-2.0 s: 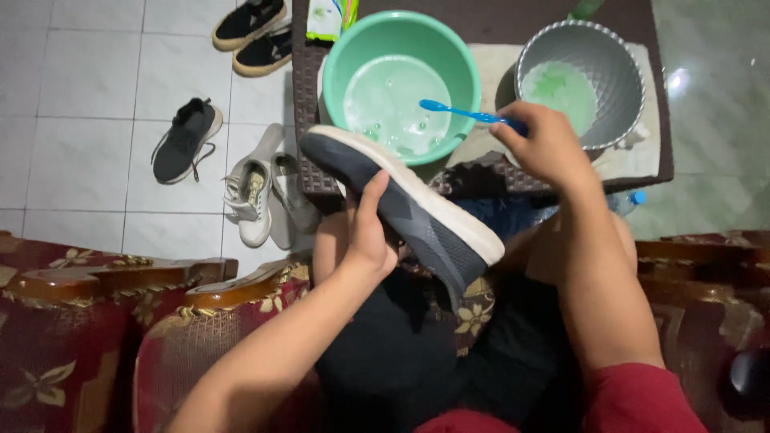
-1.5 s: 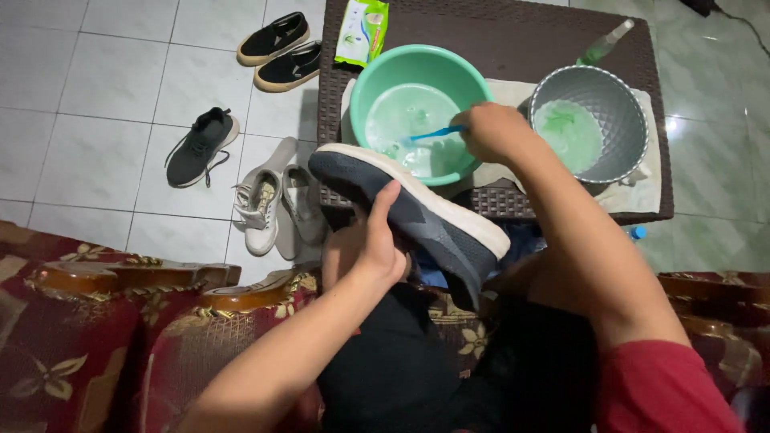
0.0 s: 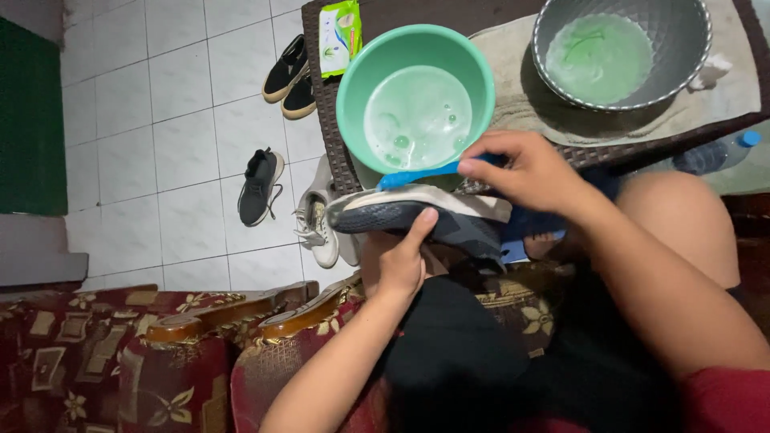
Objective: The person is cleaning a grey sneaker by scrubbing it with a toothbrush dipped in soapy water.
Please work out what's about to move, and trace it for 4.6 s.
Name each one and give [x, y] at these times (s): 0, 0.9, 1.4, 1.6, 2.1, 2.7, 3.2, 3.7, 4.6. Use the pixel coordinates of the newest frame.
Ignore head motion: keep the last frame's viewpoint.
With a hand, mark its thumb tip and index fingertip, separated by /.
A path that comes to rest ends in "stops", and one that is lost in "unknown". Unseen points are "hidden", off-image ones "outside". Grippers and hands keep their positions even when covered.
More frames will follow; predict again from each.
grey sneaker with white sole: [421, 220] [408, 215] [374, 204] [376, 202] [402, 215] [456, 252] [476, 261] [448, 241] [473, 257]
blue toothbrush: [440, 171] [493, 172] [541, 176] [535, 174] [464, 177] [439, 169] [434, 165] [464, 157] [455, 164]
left hand: [442, 210]/[415, 198] [381, 203]/[370, 186] [344, 191]/[355, 171] [342, 189]/[359, 168] [372, 194]/[388, 184] [442, 221]/[438, 200] [471, 238]/[455, 207] [425, 218]/[407, 194] [443, 207]/[453, 209]
right hand: [459, 167]/[456, 164] [510, 167]/[514, 171] [559, 169]/[567, 172] [551, 167]/[552, 172] [482, 170]/[479, 163] [457, 158]/[455, 154] [453, 156]/[454, 152] [483, 151]/[485, 145] [468, 162]/[473, 160]

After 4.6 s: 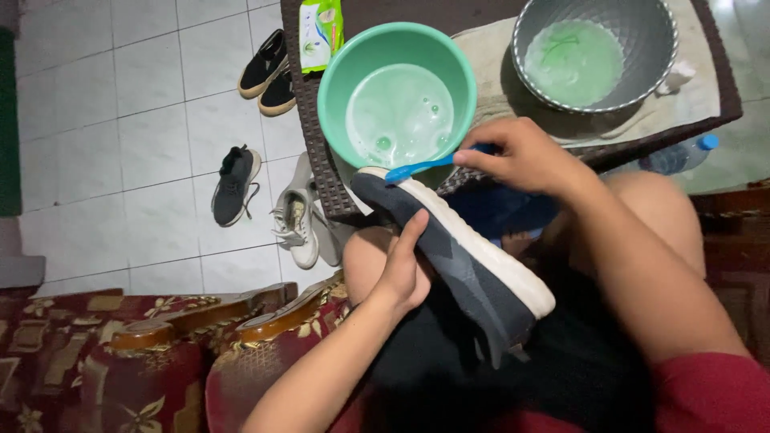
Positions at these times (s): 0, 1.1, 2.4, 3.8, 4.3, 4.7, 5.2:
grey sneaker with white sole: [457, 256] [435, 237] [390, 200] [394, 195] stops
blue toothbrush: [440, 162] [413, 125] [417, 183] [433, 174] [442, 169] [446, 173] [433, 175]
left hand: [427, 206]/[437, 208] [399, 192]/[401, 193] [403, 201]/[384, 202] [402, 201]/[345, 194] [397, 200]/[370, 195] [400, 190]/[375, 199] [407, 196]/[377, 197]
right hand: [453, 160]/[458, 159] [425, 127]/[426, 125] [454, 223]/[446, 207] [467, 214]/[462, 210] [476, 206]/[472, 199] [478, 209]/[481, 206] [467, 214]/[463, 209]

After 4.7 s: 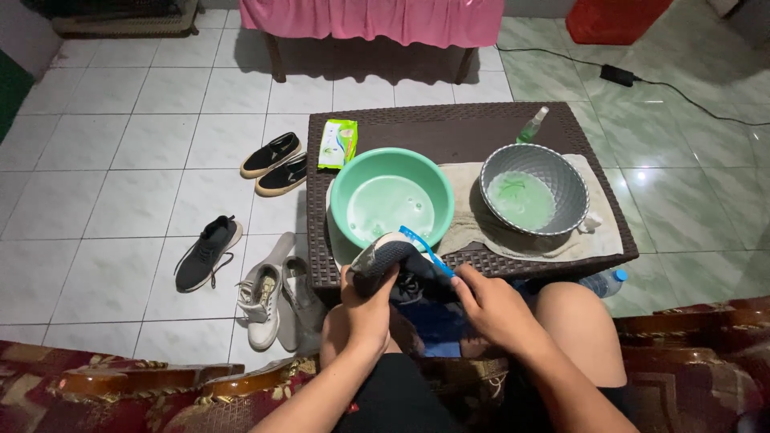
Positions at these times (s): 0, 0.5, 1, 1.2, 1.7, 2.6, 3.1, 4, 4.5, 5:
blue toothbrush: [431, 254] [422, 253] [430, 254] [426, 252] [437, 258] [436, 254] [422, 255] [512, 252] [504, 241] [505, 246]
left hand: [395, 260]/[372, 266] [400, 266]/[373, 265] [394, 259]/[370, 266] [396, 268]/[373, 264] [397, 260]/[362, 264] [390, 266]/[364, 270] [395, 260]/[363, 267] [383, 241]/[361, 243] [379, 247]/[367, 244] [344, 248]/[365, 243]
right hand: [454, 284]/[456, 285] [447, 286]/[442, 284] [456, 283]/[452, 284] [451, 286]/[447, 287] [461, 280]/[457, 283] [462, 278]/[458, 279] [447, 288]/[439, 277] [526, 261]/[523, 249] [515, 248]/[517, 244] [497, 265]/[490, 249]

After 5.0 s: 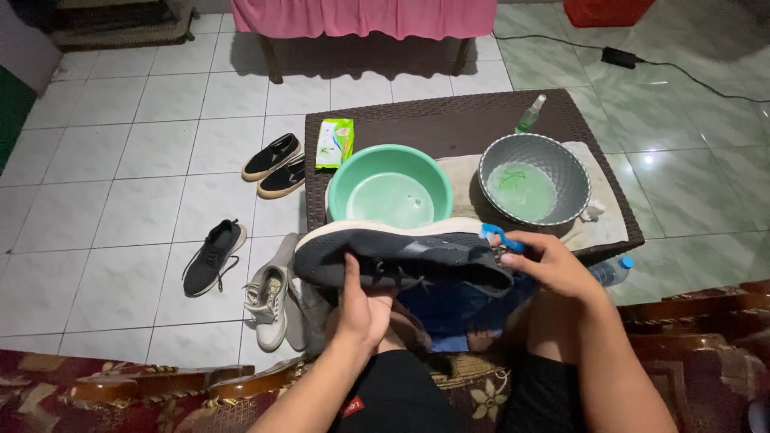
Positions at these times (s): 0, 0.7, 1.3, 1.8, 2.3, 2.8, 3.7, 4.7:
grey sneaker with white sole: [403, 254] [417, 260] [466, 252] [430, 250] [413, 249] [397, 247] [394, 247] [382, 236]
blue toothbrush: [505, 239] [546, 254] [625, 208] [546, 205] [517, 205] [422, 188] [525, 199] [504, 230]
left hand: [343, 248]/[364, 241] [350, 253]/[386, 241] [410, 312]/[369, 250] [408, 290]/[379, 247] [381, 264]/[360, 234] [332, 250]/[356, 248] [334, 249]/[351, 246] [326, 247]/[343, 250]
right hand: [498, 258]/[490, 243] [496, 283]/[490, 234] [576, 247]/[535, 223] [523, 227]/[485, 225] [515, 217]/[472, 228] [446, 191]/[446, 187] [533, 204]/[542, 212] [512, 229]/[529, 223]

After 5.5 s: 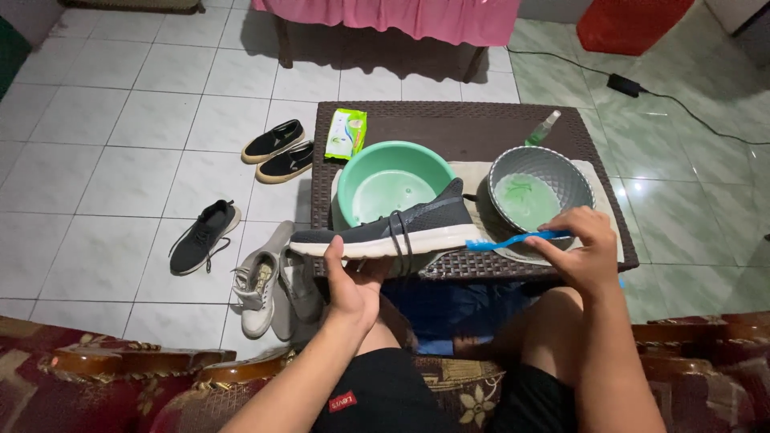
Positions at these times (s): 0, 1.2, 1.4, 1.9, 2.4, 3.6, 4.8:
grey sneaker with white sole: [391, 232] [393, 232] [391, 230] [395, 234] [397, 236] [410, 246] [398, 239]
blue toothbrush: [517, 239] [469, 245] [504, 229] [494, 242] [519, 210] [545, 198] [524, 241]
left hand: [335, 235]/[352, 242] [339, 234]/[348, 241] [334, 235]/[346, 239] [343, 237]/[355, 242] [326, 237]/[349, 242] [346, 240]/[368, 244] [351, 246]/[365, 237]
right hand: [525, 238]/[540, 232] [484, 244]/[497, 238] [517, 228]/[529, 230] [500, 240]/[509, 249] [531, 219]/[533, 230] [552, 203]/[553, 219] [531, 244]/[548, 240]

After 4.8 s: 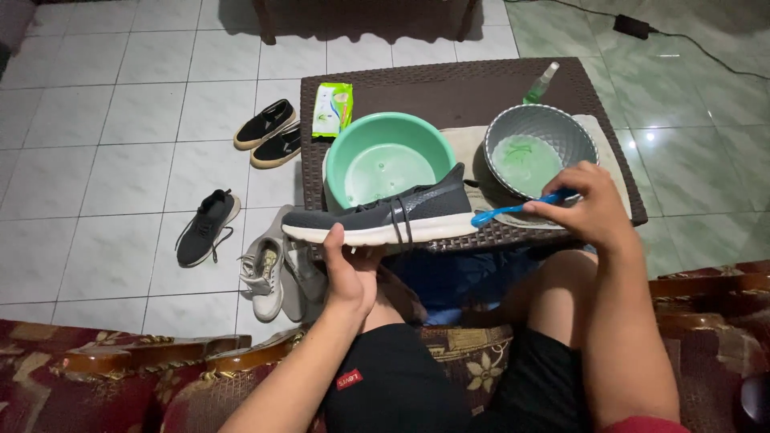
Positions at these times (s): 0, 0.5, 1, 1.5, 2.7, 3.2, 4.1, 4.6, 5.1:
grey sneaker with white sole: [387, 218] [383, 216] [385, 217] [383, 225] [424, 263] [499, 277] [505, 244] [499, 239] [467, 236]
blue toothbrush: [520, 208] [512, 208] [472, 216] [532, 173] [445, 260] [474, 292] [468, 286] [469, 310] [612, 122]
left hand: [338, 229]/[354, 218] [337, 232]/[350, 220] [340, 227]/[338, 221] [340, 239]/[341, 212] [370, 237]/[392, 220] [420, 264]/[410, 257] [486, 302]/[478, 301] [479, 314]/[471, 301] [410, 253]/[438, 232]
right hand: [527, 211]/[544, 205] [522, 210]/[539, 204] [476, 220]/[491, 212] [544, 178]/[550, 187] [467, 283]/[468, 257] [495, 268]/[506, 266] [491, 269]/[499, 274] [491, 277]/[503, 288] [618, 162]/[608, 154]

